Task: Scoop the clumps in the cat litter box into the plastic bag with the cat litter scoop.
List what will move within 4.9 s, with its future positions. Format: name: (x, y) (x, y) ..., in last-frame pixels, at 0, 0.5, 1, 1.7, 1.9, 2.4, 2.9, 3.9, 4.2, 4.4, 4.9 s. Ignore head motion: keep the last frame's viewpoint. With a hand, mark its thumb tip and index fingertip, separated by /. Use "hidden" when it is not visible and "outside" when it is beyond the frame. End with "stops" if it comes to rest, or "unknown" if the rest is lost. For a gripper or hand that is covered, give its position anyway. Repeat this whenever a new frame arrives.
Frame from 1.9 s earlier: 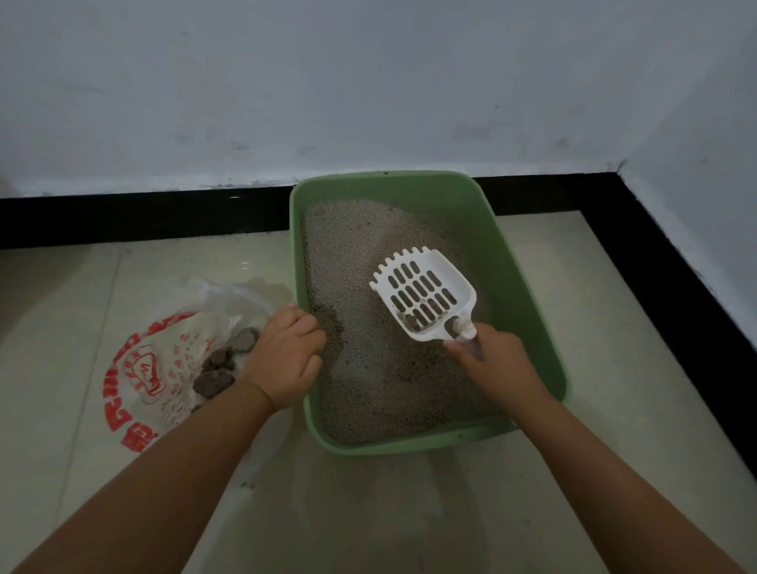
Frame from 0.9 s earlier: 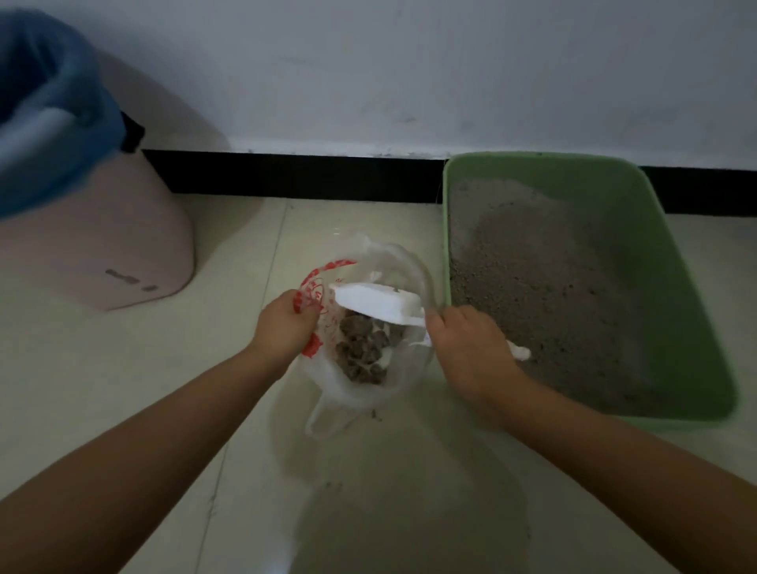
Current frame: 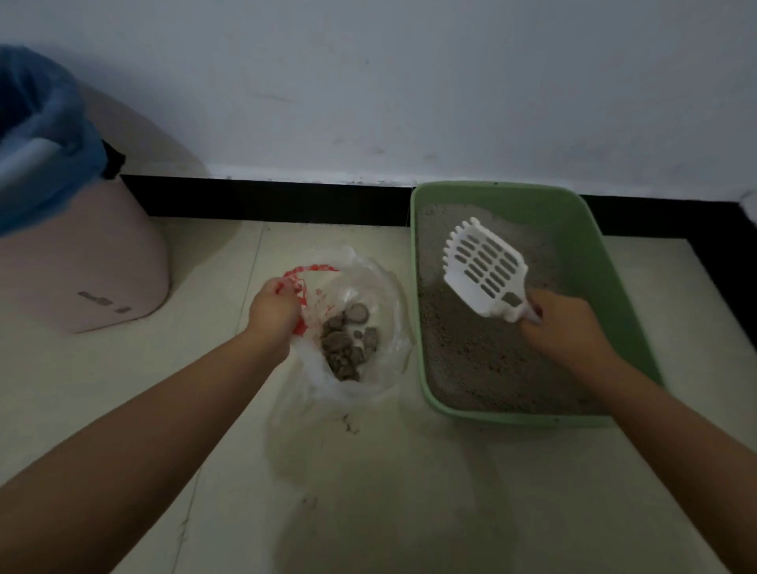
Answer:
white slotted litter scoop: (488, 273) (562, 376) (486, 347) (528, 287) (534, 284) (590, 340) (503, 326) (528, 254) (531, 251) (527, 248) (520, 254)
clear plastic bag with red print: (348, 331) (331, 259) (308, 258) stops
left hand: (285, 282)/(299, 284) (290, 196)/(296, 201) (375, 321)/(375, 303) (430, 353)/(417, 356) (430, 353)/(418, 355) (434, 355)/(416, 355) (435, 348)/(429, 345) (442, 343)/(428, 341) (431, 352)/(429, 342) stops
right hand: (518, 309)/(523, 324) (580, 376)/(604, 384) (486, 352)/(502, 366) (541, 312)/(555, 331) (549, 309)/(561, 333) (607, 337)/(631, 346) (510, 313)/(512, 331) (534, 279)/(547, 292) (541, 278)/(549, 282) (534, 280)/(539, 281) (530, 295)/(534, 284)

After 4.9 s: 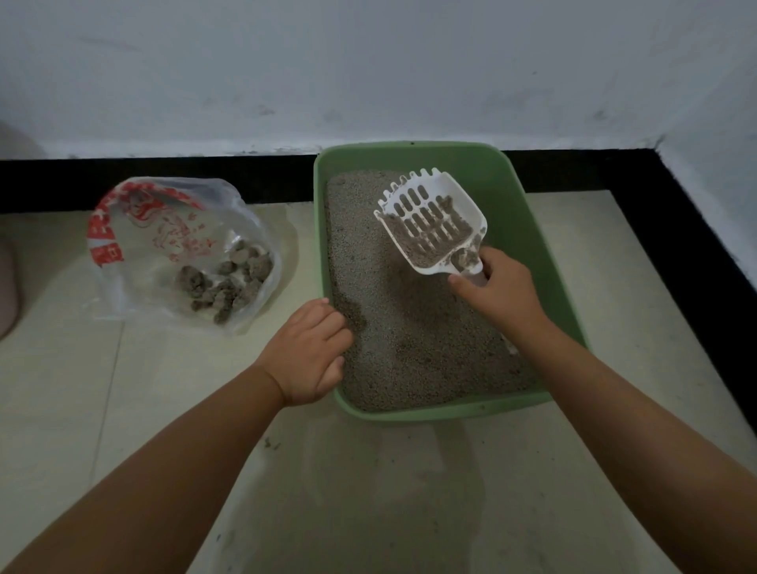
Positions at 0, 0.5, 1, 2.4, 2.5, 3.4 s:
white slotted litter scoop: (435, 225) (429, 236) (295, 295) (171, 210) (175, 217) (403, 275)
left hand: (342, 349)/(338, 340) (341, 349)/(332, 341) (159, 314)/(139, 293) (83, 285)/(97, 297) (84, 283)/(98, 298) (172, 380)/(185, 373)
right hand: (449, 271)/(454, 257) (445, 279)/(445, 283) (330, 334)/(324, 326) (234, 243)/(229, 233) (236, 242)/(234, 234) (412, 320)/(417, 313)

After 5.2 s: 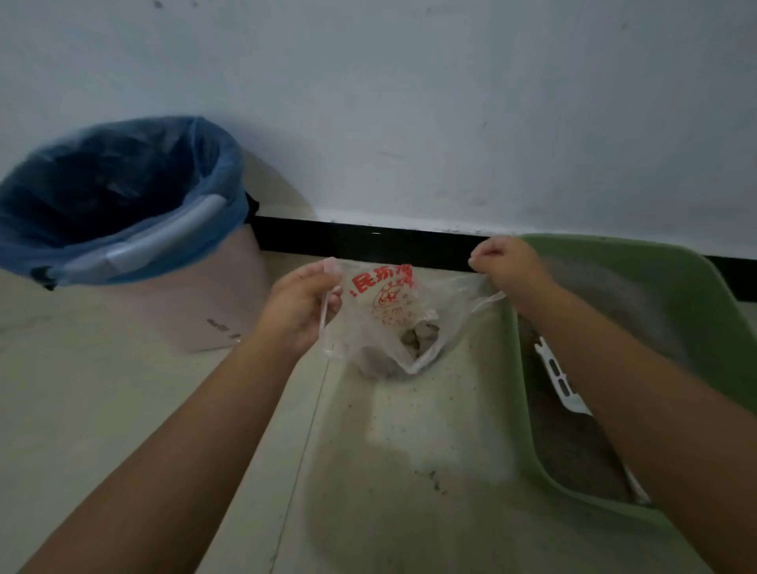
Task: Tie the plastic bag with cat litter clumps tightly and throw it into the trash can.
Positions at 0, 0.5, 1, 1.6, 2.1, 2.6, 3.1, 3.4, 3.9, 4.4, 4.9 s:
clear plastic bag with red print: (396, 317) (386, 314) (375, 333) (338, 360) (358, 376) (367, 369) (365, 362) (356, 369) (341, 378) (339, 385) (355, 384)
left hand: (341, 275)/(344, 270) (289, 265)/(288, 270) (281, 238)/(303, 229) (275, 277)/(250, 274) (336, 367)/(311, 341) (351, 443)/(344, 369) (290, 310)/(324, 321) (271, 293)/(295, 295) (306, 354)/(299, 352) (332, 311)/(351, 339) (347, 352)/(337, 355)
right hand: (463, 262)/(460, 259) (448, 210)/(450, 239) (455, 313)/(461, 318) (403, 204)/(383, 226) (377, 325)/(375, 303) (390, 300)/(385, 305) (408, 312)/(399, 324) (389, 327)/(391, 335) (364, 340)/(364, 344) (344, 374)/(358, 384) (371, 360)/(365, 363)

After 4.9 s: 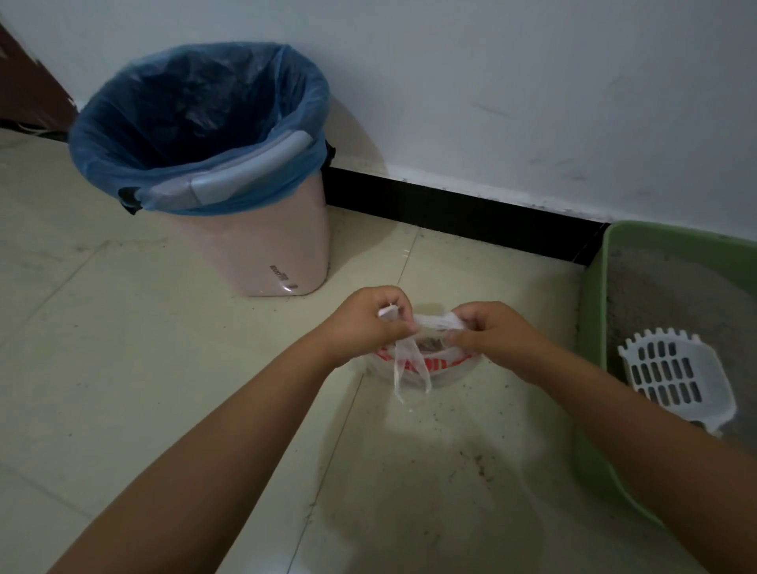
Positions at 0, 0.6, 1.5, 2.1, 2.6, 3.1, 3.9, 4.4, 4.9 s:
clear plastic bag with red print: (423, 357) (427, 351) (406, 358) (429, 359) (438, 362) (429, 370) (431, 407) (428, 392) (435, 386)
left hand: (417, 323)/(410, 324) (400, 301)/(413, 307) (339, 358)/(339, 358) (423, 293)/(418, 315) (449, 317)/(437, 346) (419, 342)/(428, 361) (428, 377)/(421, 380) (411, 339)/(418, 344) (426, 358)/(429, 366)
right hand: (441, 334)/(437, 337) (455, 308)/(440, 294) (451, 346)/(467, 340) (508, 271)/(503, 281) (484, 310)/(480, 283) (471, 356)/(496, 386) (436, 386)/(426, 382) (437, 361)/(433, 372) (446, 372)/(440, 378)

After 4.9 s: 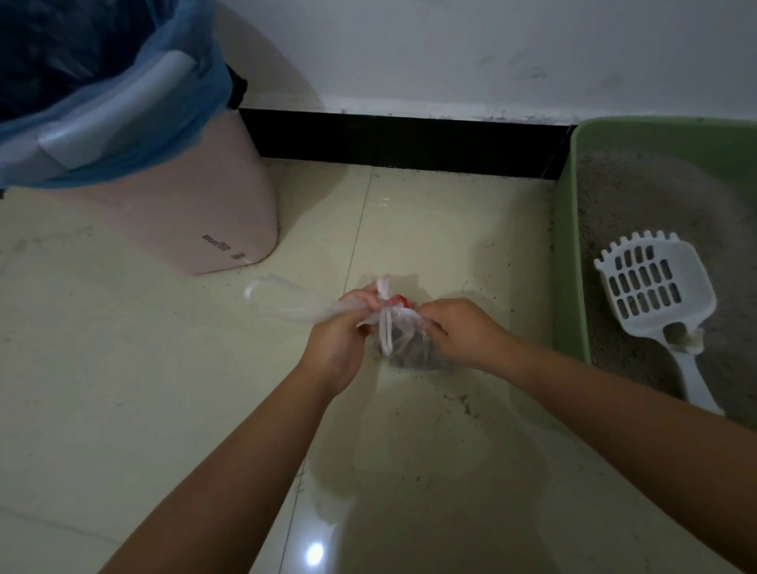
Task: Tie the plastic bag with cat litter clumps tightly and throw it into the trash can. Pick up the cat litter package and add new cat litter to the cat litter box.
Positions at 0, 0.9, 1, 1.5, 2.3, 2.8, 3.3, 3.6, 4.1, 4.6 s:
clear plastic bag with red print: (405, 335) (404, 350) (403, 347) (385, 335) outside outside outside stops
left hand: (389, 307)/(388, 315) (357, 359)/(360, 388) (353, 347)/(346, 371) (340, 322)/(342, 342) unknown
right hand: (414, 318)/(411, 324) (375, 340)/(385, 341) (373, 337)/(377, 334) (387, 355)/(388, 329) outside (96, 79)/(159, 113) outside unknown

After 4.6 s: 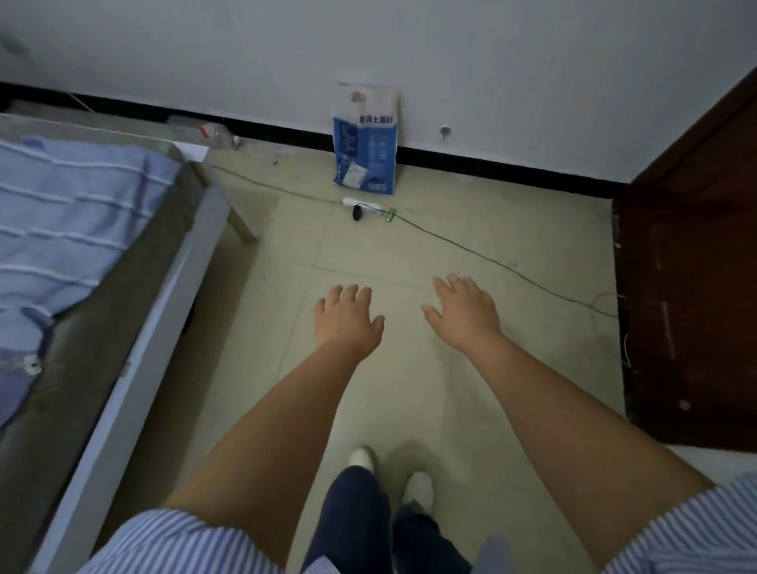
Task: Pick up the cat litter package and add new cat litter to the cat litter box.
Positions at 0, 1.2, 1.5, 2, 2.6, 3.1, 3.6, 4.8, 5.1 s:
blue, white and orange cat litter package: (365, 142) (365, 142) (370, 142) (364, 168) (407, 160) (448, 285) (412, 455) outside outside
left hand: (379, 310)/(364, 280) (343, 55)/(343, 56) (350, 90)/(356, 83) (364, 118)/(365, 123) (411, 79)/(406, 87) (445, 242)/(445, 255) (481, 489)/(474, 493) outside outside
right hand: (424, 301)/(435, 272) (375, 68)/(382, 75) (387, 101)/(387, 88) (384, 130)/(383, 133) (431, 133)/(431, 139) (410, 262)/(400, 263) (332, 477)/(323, 478) outside outside

